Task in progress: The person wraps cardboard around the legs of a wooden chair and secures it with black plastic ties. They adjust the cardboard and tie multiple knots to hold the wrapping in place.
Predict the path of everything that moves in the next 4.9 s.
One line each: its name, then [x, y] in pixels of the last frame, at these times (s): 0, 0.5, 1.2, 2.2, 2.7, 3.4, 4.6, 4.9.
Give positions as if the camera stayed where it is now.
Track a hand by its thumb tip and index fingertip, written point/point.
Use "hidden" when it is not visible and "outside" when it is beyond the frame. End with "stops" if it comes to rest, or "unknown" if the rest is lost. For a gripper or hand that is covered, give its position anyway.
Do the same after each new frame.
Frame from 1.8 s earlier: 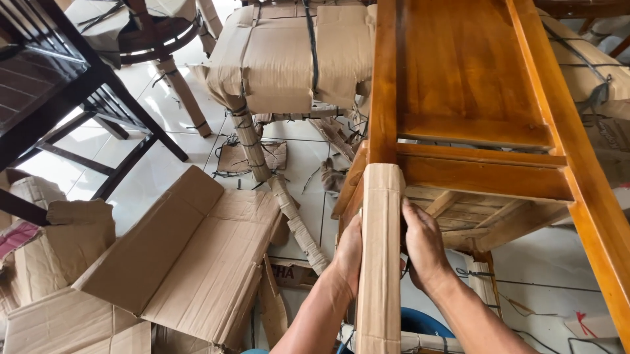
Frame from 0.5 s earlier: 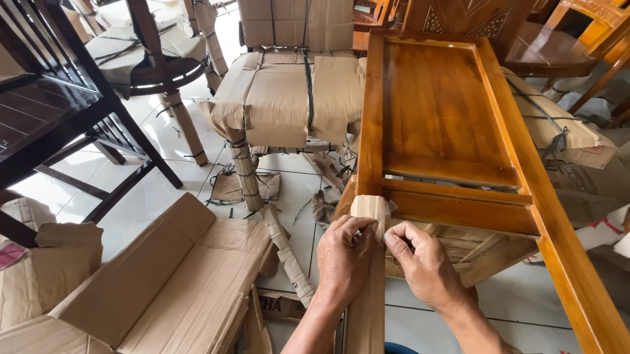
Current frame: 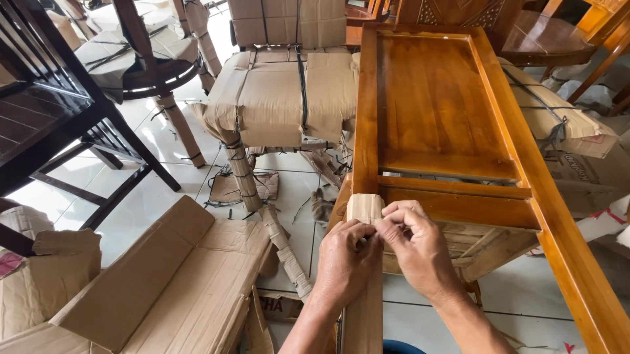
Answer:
black plastic tie: [378, 230] [370, 227] [367, 235] [379, 232] [374, 232] [386, 239] [399, 225] [391, 224]
left hand: [384, 233]/[380, 241] [374, 225]/[368, 237] [358, 247]/[357, 231] [358, 229]/[354, 241] [360, 227]/[354, 242] [373, 230]/[371, 237] [390, 236]/[394, 234] [387, 232]/[388, 235]
right hand: [383, 221]/[382, 227] [385, 235]/[385, 231] [378, 235]/[375, 238] [406, 224]/[406, 240] [398, 211]/[400, 227] [404, 229]/[399, 234] [419, 219]/[403, 222] [396, 234]/[393, 231]

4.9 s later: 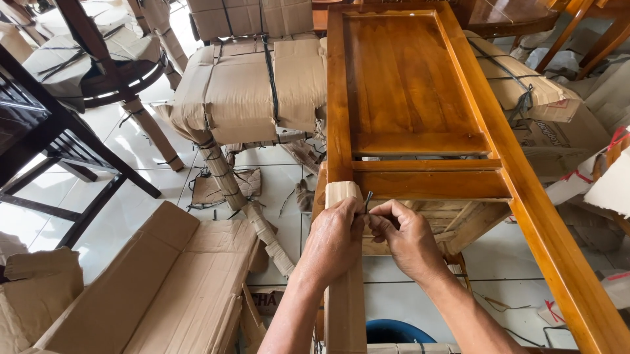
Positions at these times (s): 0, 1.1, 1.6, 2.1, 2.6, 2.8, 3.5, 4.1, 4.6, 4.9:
black plastic tie: [365, 208] [360, 219] [364, 220] [367, 222] [368, 219] [366, 219] [360, 224] [356, 221] [349, 224] [349, 224]
left hand: [362, 217]/[363, 219] [355, 228]/[353, 204] [358, 225]/[358, 219] [360, 228]/[361, 224] [363, 230]/[361, 227] [366, 231]/[360, 221] [357, 231]/[351, 231] [345, 227]/[342, 225] [347, 258]/[338, 261] [342, 269]/[334, 308]
right hand: [371, 217]/[369, 215] [370, 225]/[362, 213] [367, 222]/[362, 224] [367, 218]/[362, 227] [369, 217]/[366, 226] [369, 217]/[364, 227] [370, 218]/[368, 235] [377, 239]/[377, 242] [363, 268]/[369, 287] [345, 288]/[374, 312]

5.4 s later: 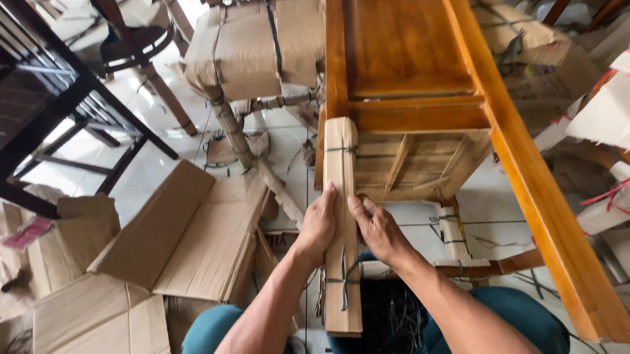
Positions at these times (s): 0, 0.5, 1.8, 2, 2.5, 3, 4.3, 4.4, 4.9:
black plastic tie: hidden hidden [386, 290] [415, 243] [396, 207] [339, 181] [335, 190] [342, 193] [356, 197]
left hand: [335, 177]/[349, 200] [356, 186]/[351, 207] [339, 187]/[335, 201] [355, 196]/[338, 175] [395, 214]/[402, 202] [303, 170]/[308, 172] [339, 191]/[342, 186] [346, 196]/[346, 195] [346, 201]/[348, 201]
right hand: [347, 195]/[353, 220] [354, 209]/[354, 235] [397, 299]/[412, 305] [413, 250]/[407, 265] [388, 220]/[378, 224] [411, 185]/[400, 204] [376, 179]/[373, 194] [367, 176]/[363, 189] [344, 173]/[337, 183]

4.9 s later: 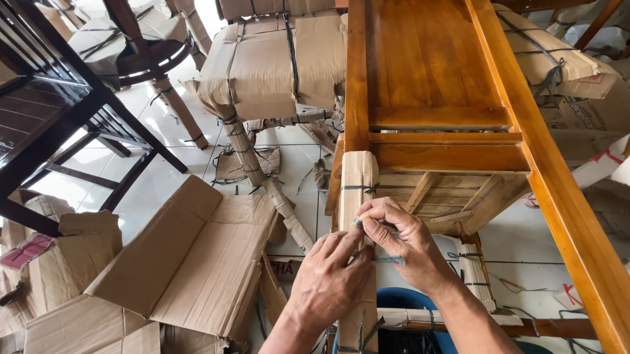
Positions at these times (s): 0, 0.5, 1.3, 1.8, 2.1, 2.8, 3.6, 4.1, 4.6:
black plastic tie: [379, 251] [355, 233] [360, 234] [374, 235] [369, 238] [367, 229] [359, 237] [358, 244] [362, 239]
left hand: [367, 255]/[369, 255] [317, 227]/[332, 238] [343, 227]/[344, 239] [368, 225]/[365, 228] [371, 242]/[374, 240] [365, 224]/[352, 243] [353, 249]/[353, 223] [358, 256]/[357, 250] [360, 242]/[350, 248]
right hand: [366, 223]/[358, 231] [381, 236]/[370, 225] [386, 247]/[380, 263] [384, 239]/[386, 250] [376, 229]/[379, 239] [374, 241]/[372, 228] [385, 242]/[365, 232] [369, 235]/[367, 240] [368, 235]/[377, 243]

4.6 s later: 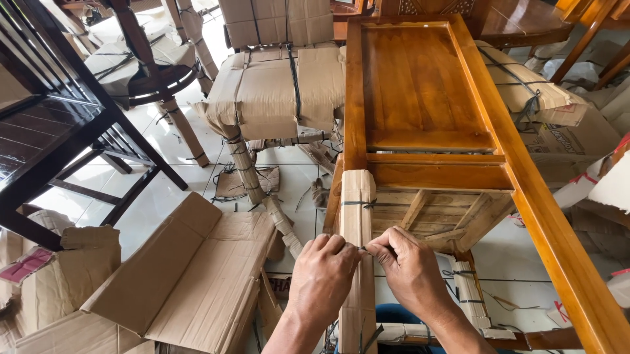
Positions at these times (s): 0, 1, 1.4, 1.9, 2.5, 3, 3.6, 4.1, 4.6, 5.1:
left hand: [359, 252]/[350, 259] [326, 230]/[333, 245] [332, 227]/[337, 248] [367, 245]/[363, 253] [366, 252]/[363, 254] [361, 251]/[361, 254] [352, 243]/[347, 229] [356, 256]/[348, 224] [351, 251]/[346, 225] [348, 241]/[349, 239]
right hand: [367, 246]/[375, 254] [365, 239]/[371, 254] [374, 235]/[374, 253] [381, 246]/[381, 261] [366, 240]/[360, 242] [372, 245]/[368, 246] [361, 248]/[363, 246] [364, 243]/[365, 239] [362, 247]/[357, 240] [367, 241]/[365, 241]

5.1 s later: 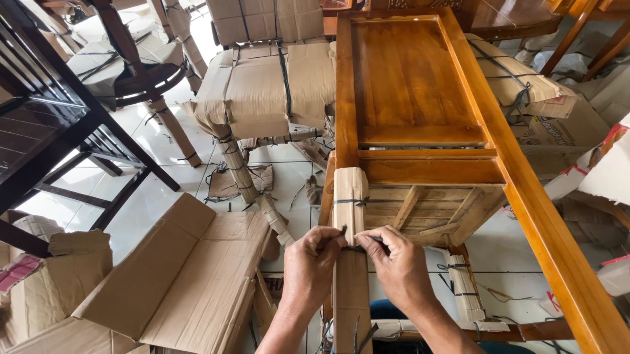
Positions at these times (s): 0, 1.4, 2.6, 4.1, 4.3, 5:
left hand: [341, 241]/[343, 239] [335, 236]/[333, 243] [333, 240]/[331, 244] [323, 242]/[329, 250] [325, 237]/[327, 250] [320, 239]/[323, 253]
right hand: [360, 240]/[358, 240] [357, 235]/[357, 240] [353, 244]/[360, 246] [383, 253]/[367, 253] [383, 245]/[366, 246] [371, 246]/[372, 257]

